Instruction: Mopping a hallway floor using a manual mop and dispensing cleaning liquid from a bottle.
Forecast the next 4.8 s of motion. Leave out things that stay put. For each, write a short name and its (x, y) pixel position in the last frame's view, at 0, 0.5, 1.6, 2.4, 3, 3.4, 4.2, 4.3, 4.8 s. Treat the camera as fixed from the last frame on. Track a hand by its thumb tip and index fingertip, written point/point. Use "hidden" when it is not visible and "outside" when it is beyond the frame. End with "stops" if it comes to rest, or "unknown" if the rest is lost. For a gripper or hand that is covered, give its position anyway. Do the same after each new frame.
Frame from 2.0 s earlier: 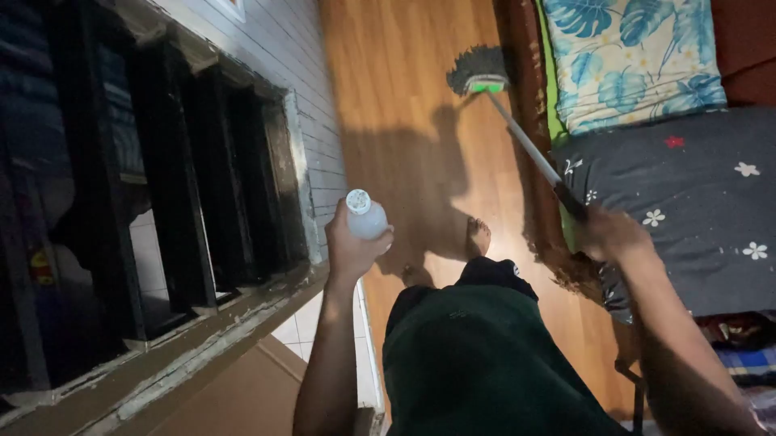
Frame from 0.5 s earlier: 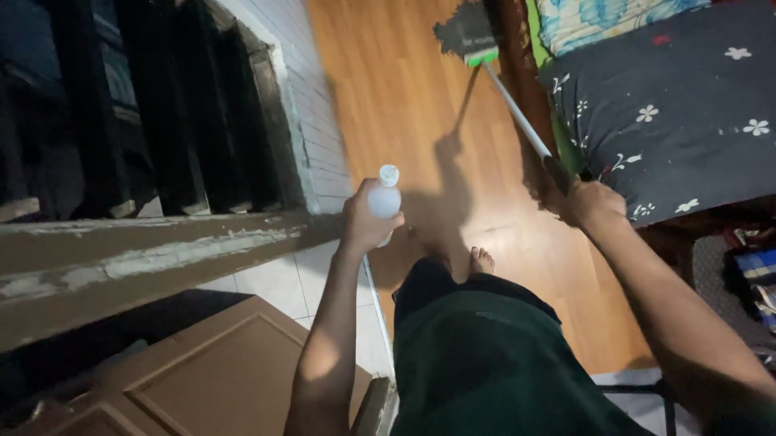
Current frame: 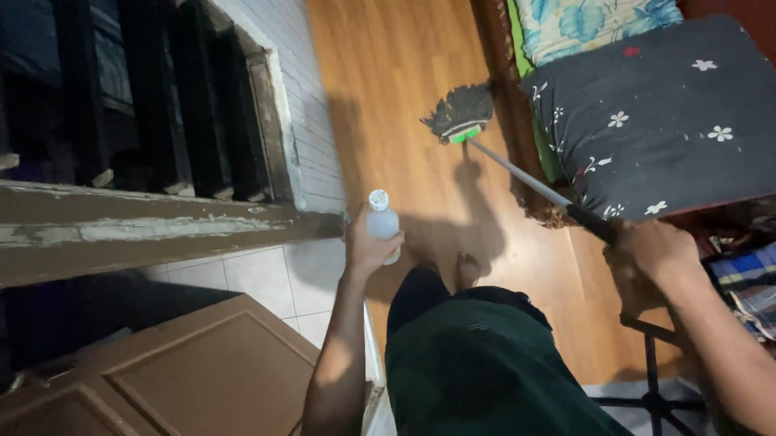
grey string mop with green clamp and long handle: (515, 172) (480, 135) (421, 148) (389, 132) (409, 142) (394, 134) (391, 129) (394, 129) (419, 141)
translucent plastic bottle with white cap: (383, 225) (382, 230) (342, 262) (328, 269) (367, 251) (403, 226) (442, 215) (460, 204) (393, 246)
left hand: (401, 233)/(380, 213) (402, 240)/(381, 213) (362, 274)/(341, 250) (348, 275)/(323, 252) (379, 258)/(364, 227) (414, 213)/(392, 212) (461, 208)/(443, 195) (476, 200)/(446, 185) (409, 244)/(378, 236)
right hand: (626, 270)/(628, 251) (536, 223)/(549, 199) (483, 204)/(488, 200) (475, 196)/(472, 188) (503, 162)/(504, 148) (477, 157)/(482, 143) (453, 176)/(455, 155) (459, 174)/(459, 155) (513, 194)/(506, 177)

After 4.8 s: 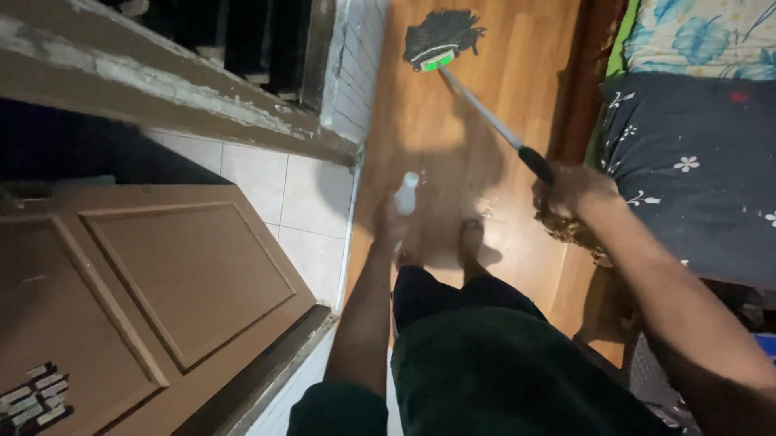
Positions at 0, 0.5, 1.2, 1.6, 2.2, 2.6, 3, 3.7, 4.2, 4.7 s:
grey string mop with green clamp and long handle: (480, 108) (481, 211) (422, 152) (459, 216) (423, 135) (430, 278) (400, 219) (445, 317) (429, 233) (440, 345)
translucent plastic bottle with white cap: (404, 202) (346, 256) (319, 279) (331, 268) (333, 290) (316, 309) (302, 353) (328, 385) (313, 391) (297, 378)
left hand: (421, 207)/(393, 186) (360, 266)/(346, 240) (335, 288)/(317, 264) (347, 278)/(331, 255) (352, 300)/(330, 277) (333, 321)/(315, 293) (321, 364)/(304, 343) (349, 388)/(325, 371) (334, 398)/(313, 378) (315, 387)/(299, 364)
right hand: (551, 202)/(549, 181) (589, 324)/(593, 307) (489, 240)/(488, 240) (561, 317)/(562, 281) (481, 221)/(490, 198) (504, 378)/(528, 362) (452, 303)/(461, 279) (527, 413)/(526, 387) (506, 312)/(513, 289) outside

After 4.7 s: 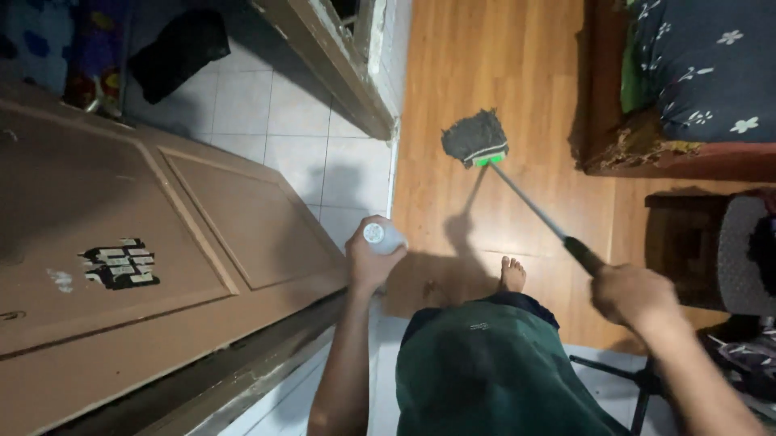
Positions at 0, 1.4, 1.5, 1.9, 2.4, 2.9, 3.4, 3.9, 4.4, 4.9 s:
grey string mop with green clamp and long handle: (527, 200) (563, 127) (565, 126) (604, 187) (557, 120) (608, 183) (610, 125) (626, 163) (613, 131) (629, 64)
translucent plastic bottle with white cap: (384, 239) (432, 214) (434, 216) (448, 212) (462, 207) (470, 207) (472, 213) (471, 206) (472, 174) (497, 147)
left hand: (403, 248)/(386, 223) (452, 226)/(436, 203) (455, 229)/(439, 205) (467, 226)/(455, 201) (481, 225)/(469, 194) (485, 226)/(479, 192) (492, 227)/(479, 198) (485, 220)/(481, 193) (488, 189)/(481, 162) (514, 164)/(505, 130)
right hand: (606, 297)/(605, 298) (639, 208)/(641, 187) (642, 211)/(644, 191) (735, 304)/(748, 304) (602, 208)/(610, 191) (680, 309)/(683, 282) (647, 212)/(646, 200) (689, 279)/(693, 252) (642, 241)/(649, 225) (669, 159)/(669, 146)

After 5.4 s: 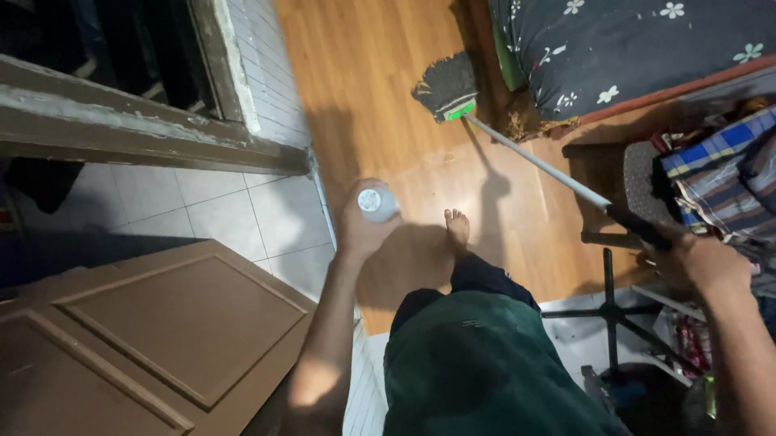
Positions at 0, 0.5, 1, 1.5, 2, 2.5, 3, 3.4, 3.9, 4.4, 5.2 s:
grey string mop with green clamp and long handle: (533, 160) (467, 64) (499, 207) (504, 263) (527, 280) (565, 352) (588, 369) (581, 373) (594, 356) (595, 338) (577, 400)
translucent plastic bottle with white cap: (377, 205) (367, 229) (350, 278) (345, 337) (366, 366) (420, 378) (462, 398) (469, 403) (445, 388) (444, 378) (457, 360)
left hand: (398, 213)/(383, 189) (391, 235)/(371, 212) (369, 287)/(355, 265) (368, 344)/(347, 324) (389, 374)/(373, 351) (434, 389)/(427, 367) (474, 409)/(474, 387) (478, 416)/(482, 394) (451, 401)/(460, 377) (449, 392)/(460, 369) (455, 379)/(468, 347)
right hand: (642, 256)/(655, 223) (542, 137)/(545, 131) (579, 315)/(586, 284) (566, 354)/(565, 340) (589, 402)/(593, 380) outside outside outside outside outside/(573, 426) outside

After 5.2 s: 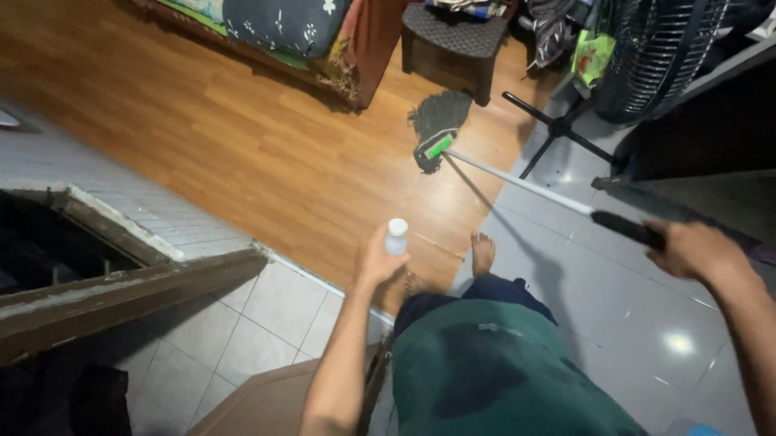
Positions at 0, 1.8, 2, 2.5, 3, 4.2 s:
grey string mop with green clamp and long handle: (515, 182) (512, 175) (476, 189) (440, 180) (506, 188) (498, 205)
translucent plastic bottle with white cap: (395, 242) (402, 358) (418, 349) (459, 331) (437, 355) (444, 397)
left hand: (407, 256)/(395, 226) (418, 351)/(390, 354) (432, 338)/(399, 342) (476, 322)/(446, 325) (454, 345)/(424, 347) (466, 384)/(435, 389)
right hand: (650, 254)/(644, 221) (658, 154)/(639, 137) (598, 190)/(584, 171) (568, 174)/(531, 164) (656, 164)/(622, 141) (653, 183)/(639, 156)

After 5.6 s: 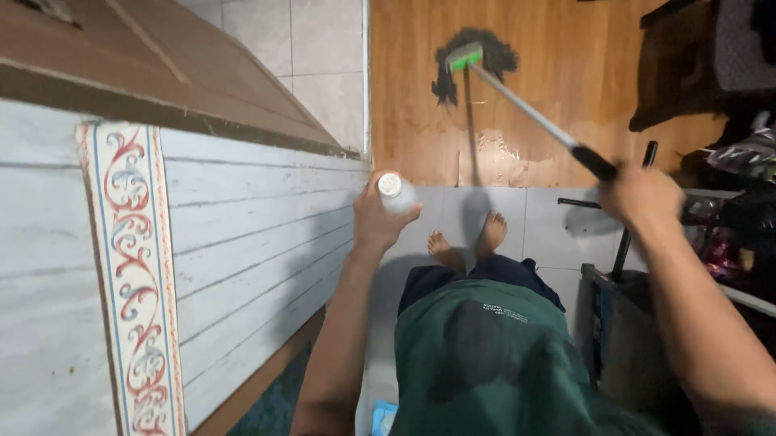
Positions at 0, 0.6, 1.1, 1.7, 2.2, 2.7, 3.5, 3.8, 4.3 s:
grey string mop with green clamp and long handle: (523, 105) (515, 111) (494, 119) (451, 89) (485, 147) (415, 85) (464, 153) (448, 169) (522, 209)
translucent plastic bottle with white cap: (396, 194) (373, 209) (366, 212) (364, 232) (358, 207) (364, 225) (349, 263) (359, 293) (396, 317)
left hand: (421, 210)/(395, 181) (396, 220)/(372, 191) (388, 217)/(368, 195) (385, 241)/(359, 219) (377, 220)/(356, 194) (382, 236)/(359, 209) (366, 269)/(346, 247) (381, 299)/(358, 282) (418, 322)/(397, 306)
right hand: (609, 180)/(613, 185) (597, 211)/(603, 174) (581, 194)/(588, 183) (535, 173)/(523, 150) (600, 229)/(602, 205) (487, 166)/(491, 138) (580, 217)/(581, 194) (546, 239)/(539, 210) (661, 257)/(646, 225)

